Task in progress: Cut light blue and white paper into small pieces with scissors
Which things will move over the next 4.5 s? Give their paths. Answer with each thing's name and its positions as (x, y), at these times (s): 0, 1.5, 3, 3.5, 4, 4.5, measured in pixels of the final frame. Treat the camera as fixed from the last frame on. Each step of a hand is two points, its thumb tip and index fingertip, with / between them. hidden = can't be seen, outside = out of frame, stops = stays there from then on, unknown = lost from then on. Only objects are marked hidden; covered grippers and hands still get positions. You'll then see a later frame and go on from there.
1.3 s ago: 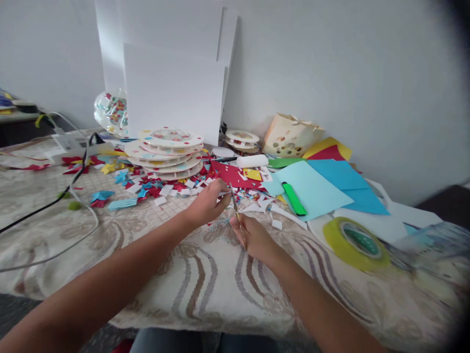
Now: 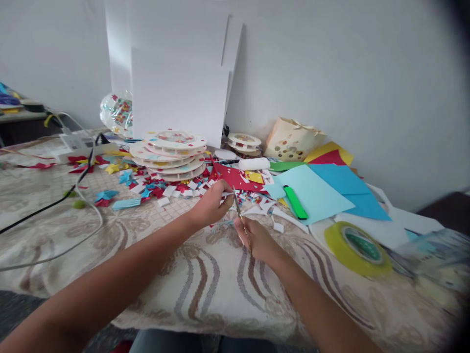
gold-handled scissors: (240, 218) (240, 217) (241, 217) (241, 220) (247, 219) (250, 212)
left hand: (231, 197)/(231, 194) (231, 198)/(231, 194) (232, 196)/(231, 193) (231, 193)/(232, 189) (231, 193)/(239, 184) (231, 191)/(230, 184)
right hand: (235, 220)/(242, 238) (233, 221)/(240, 236) (234, 221)/(239, 234) (234, 222)/(240, 237) (236, 221)/(240, 218) (238, 220)/(245, 218)

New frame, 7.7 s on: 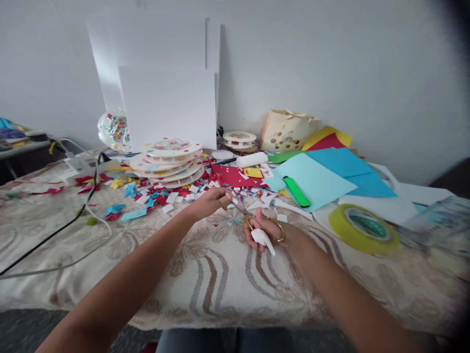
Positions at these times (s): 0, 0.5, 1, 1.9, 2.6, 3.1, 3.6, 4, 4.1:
gold-handled scissors: (248, 219) (248, 219) (245, 221) (247, 222) (246, 224) (244, 222) (249, 212) stops
narrow white paper strip: (229, 195) (228, 197) (228, 196) (228, 196) (229, 196) (226, 193) (221, 186) (226, 189) (226, 189)
folded white paper piece: (261, 239) (262, 240) (260, 241) (259, 240) (256, 240) (253, 240) (256, 230) stops
left hand: (235, 197)/(231, 204) (233, 198)/(230, 205) (233, 197)/(228, 206) (234, 198)/(230, 206) (235, 198)/(229, 206) (230, 193)/(228, 196) (222, 188)/(223, 183) (226, 192)/(225, 188) (226, 192)/(225, 188)

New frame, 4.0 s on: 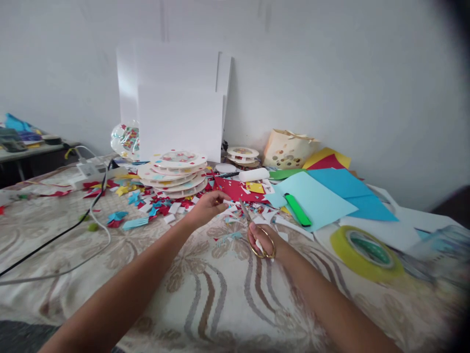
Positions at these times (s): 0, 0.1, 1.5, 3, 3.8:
right hand: (249, 225)/(253, 247) (248, 226)/(253, 246) (244, 236)/(243, 230) (245, 228)/(250, 238) (243, 234)/(250, 244)

